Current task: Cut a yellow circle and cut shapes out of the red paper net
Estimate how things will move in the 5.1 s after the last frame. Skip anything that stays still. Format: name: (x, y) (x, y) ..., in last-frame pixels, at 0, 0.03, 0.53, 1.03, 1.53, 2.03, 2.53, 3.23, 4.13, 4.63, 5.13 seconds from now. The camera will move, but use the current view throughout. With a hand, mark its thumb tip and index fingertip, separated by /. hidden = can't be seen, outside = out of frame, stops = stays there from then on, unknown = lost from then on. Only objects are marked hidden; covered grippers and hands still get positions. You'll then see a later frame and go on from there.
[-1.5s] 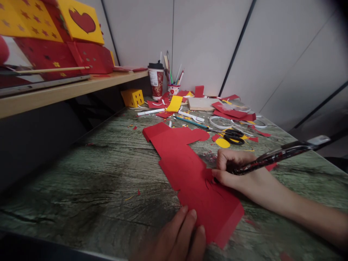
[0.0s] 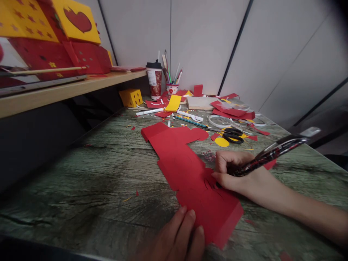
red paper box net: (186, 174) (186, 174) (186, 174) (186, 174) (186, 174) (177, 178) (196, 161) (183, 132) (168, 124) (168, 124) (169, 127)
black pen: (268, 155) (268, 155) (277, 152) (287, 157) (273, 200) (288, 197) (323, 176) (331, 116) (245, 159) (241, 164) (242, 165)
left hand: (198, 240)/(199, 228) (198, 240)/(199, 228) (195, 247)/(199, 229) outside outside outside (127, 170)/(131, 145) (145, 130)/(142, 125) (141, 118)/(140, 117) (141, 122)/(139, 123) (145, 126)/(143, 127)
right hand: (214, 175)/(230, 179) (214, 175)/(230, 179) (216, 162)/(233, 170) (233, 147)/(222, 141) (220, 175)/(210, 170) (225, 186)/(212, 162) (246, 163)/(239, 150) (289, 104)/(273, 111) (232, 150)/(230, 144) (232, 148)/(223, 147) (234, 147)/(222, 147)

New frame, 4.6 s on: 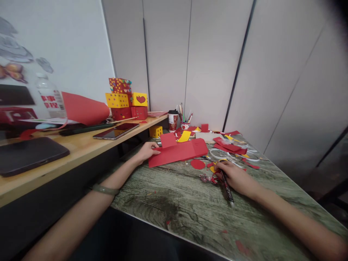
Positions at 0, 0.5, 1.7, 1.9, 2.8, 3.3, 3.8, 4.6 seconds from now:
red paper box net: (178, 152) (178, 154) (174, 169) (170, 176) (145, 145) (166, 150) (187, 155) (193, 156)
black pen: (227, 186) (226, 187) (232, 177) (277, 157) (232, 160) (270, 164) (241, 186) (233, 179)
left hand: (161, 150)/(160, 150) (163, 152)/(162, 153) (165, 193)/(176, 173) (159, 228)/(170, 193) (118, 147)/(119, 141) unknown
right hand: (220, 173)/(214, 172) (220, 172)/(213, 172) (220, 165)/(219, 164) (245, 145)/(242, 147) (217, 154)/(222, 156) (245, 159)/(244, 158) (229, 182)/(224, 167) (220, 165)/(217, 163)

